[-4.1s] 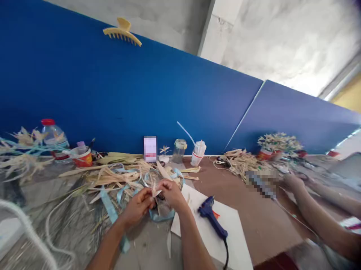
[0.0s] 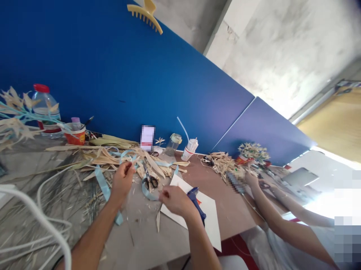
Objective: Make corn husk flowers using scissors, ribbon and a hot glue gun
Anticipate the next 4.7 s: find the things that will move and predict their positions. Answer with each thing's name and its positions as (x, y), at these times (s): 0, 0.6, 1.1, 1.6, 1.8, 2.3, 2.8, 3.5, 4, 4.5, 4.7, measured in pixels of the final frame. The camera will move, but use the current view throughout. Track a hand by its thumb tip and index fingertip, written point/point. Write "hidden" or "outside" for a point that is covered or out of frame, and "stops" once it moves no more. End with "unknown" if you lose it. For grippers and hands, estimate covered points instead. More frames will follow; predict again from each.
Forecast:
corn husk flower on a wire stem: (134, 161) (135, 162) (128, 162) (137, 164) (142, 167) (147, 170) stops
small corn husk petal: hidden (153, 184) (143, 179) (147, 169) (149, 169) (151, 168) hidden hidden hidden hidden hidden
left hand: (134, 166)/(133, 164) (133, 166)/(134, 165) (128, 165)/(128, 165) (139, 166)/(137, 169) (143, 169)/(141, 170) (150, 173)/(147, 171) (150, 174)/(147, 176) (150, 173)/(148, 176) (149, 174)/(146, 177) stops
right hand: (159, 196)/(159, 200) (151, 187)/(155, 190) (141, 183)/(146, 182) (147, 168)/(150, 168) (150, 168)/(152, 167) (152, 169)/(152, 169) (152, 169)/(152, 170) (150, 170)/(150, 173) stops

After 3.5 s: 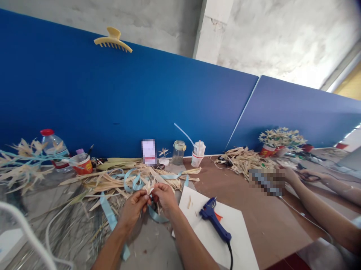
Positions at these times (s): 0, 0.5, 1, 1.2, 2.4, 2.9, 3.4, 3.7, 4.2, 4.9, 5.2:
corn husk flower on a wire stem: (149, 188) (149, 189) (149, 189) (149, 188) (146, 186) (146, 187) (145, 188) (145, 186) (143, 188) (140, 186) (138, 185)
blue hot glue gun: (213, 216) (213, 216) (213, 216) (213, 216) (213, 216) (213, 216) (213, 216) (213, 216) (211, 213) (220, 190) (178, 190)
left hand: (151, 194)/(151, 196) (151, 194)/(150, 198) (150, 194)/(149, 197) (149, 194)/(148, 196) (147, 192)/(146, 196) (148, 193)/(146, 195) (146, 192)/(145, 194) (146, 192)/(145, 193) (144, 192)/(144, 194) (141, 191)/(142, 193) (139, 190)/(140, 192)

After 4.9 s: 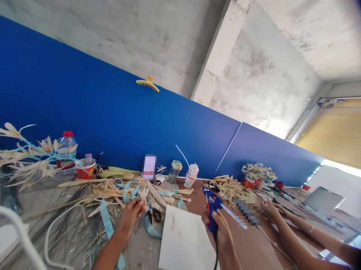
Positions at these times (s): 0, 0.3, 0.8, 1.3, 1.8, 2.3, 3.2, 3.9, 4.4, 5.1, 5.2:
blue hot glue gun: (213, 206) (181, 202) (160, 208) (160, 208) (160, 208) (159, 209) (160, 210) (162, 210) stops
right hand: (213, 212)/(206, 208) (176, 210)/(171, 205) (154, 216)/(151, 217) (153, 218)/(152, 217) (154, 217)/(153, 220) (154, 219)/(154, 222) (154, 218)/(155, 223) (155, 218)/(157, 221) (157, 216)/(159, 220) (157, 220)/(155, 219) (157, 220)/(155, 218)

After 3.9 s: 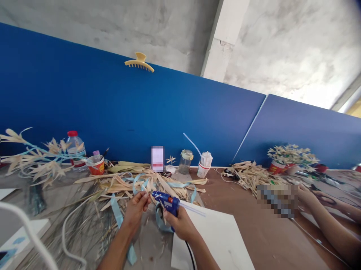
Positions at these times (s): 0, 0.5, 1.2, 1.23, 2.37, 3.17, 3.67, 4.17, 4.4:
blue hot glue gun: (169, 204) (171, 202) (171, 204) (172, 204) (194, 219) (196, 226) stops
right hand: (163, 212)/(166, 215) (165, 211)/(167, 214) (164, 215)/(163, 213) (165, 215)/(163, 212) (200, 227)/(196, 215) (153, 199)/(147, 198) (154, 200)/(154, 195) (155, 201)/(154, 198) (155, 201)/(155, 198)

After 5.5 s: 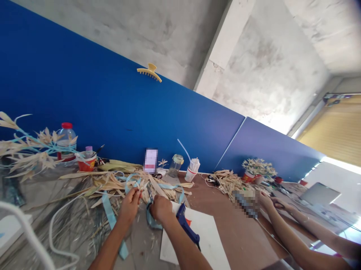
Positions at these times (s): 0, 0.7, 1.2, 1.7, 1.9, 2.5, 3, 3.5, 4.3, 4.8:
corn husk flower on a wire stem: (142, 187) (142, 187) (144, 191) (150, 196) (152, 198) (157, 207) (158, 208) stops
black-handled scissors: (152, 200) (161, 200) (172, 195) (180, 200) (181, 203) (179, 206) (180, 207) (181, 207) stops
left hand: (142, 190)/(142, 191) (142, 190)/(142, 191) (146, 192)/(143, 200) unknown
right hand: (154, 206)/(155, 202) (161, 207)/(160, 200) (170, 201)/(166, 194) (188, 207)/(174, 199) (190, 209)/(176, 202) (190, 214)/(179, 215) (191, 213)/(180, 213) (193, 211)/(182, 214) (193, 214)/(181, 216) (196, 215)/(181, 215)

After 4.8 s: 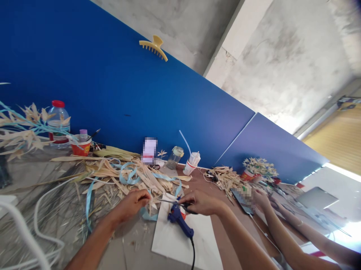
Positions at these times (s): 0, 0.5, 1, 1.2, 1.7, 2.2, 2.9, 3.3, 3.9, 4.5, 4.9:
corn husk flower on a wire stem: (152, 201) (153, 202) (153, 204) (153, 204) (154, 203) (154, 203) (154, 204) (151, 195) (142, 184) (137, 176) (136, 175)
black-handled scissors: (178, 203) (178, 204) (179, 206) (184, 205) (181, 207) (177, 209) (177, 208) (183, 198) (176, 198) (152, 193) (151, 192)
left hand: (147, 200)/(149, 204) (148, 202)/(149, 206) (148, 205)/(149, 208) (149, 204)/(148, 208) (150, 203)/(149, 207) (150, 204)/(150, 208) (151, 204)/(150, 208) (148, 194)/(148, 197) (141, 183)/(141, 183) (138, 179)/(137, 183) (137, 178)/(135, 181)
right hand: (191, 210)/(176, 209) (192, 211)/(177, 210) (194, 212)/(179, 212) (194, 214)/(182, 211) (193, 219)/(180, 215) (190, 218)/(177, 217) (188, 217)/(176, 217) (185, 203)/(178, 200) (171, 200)/(167, 199) (152, 200)/(155, 189) (150, 201)/(152, 193)

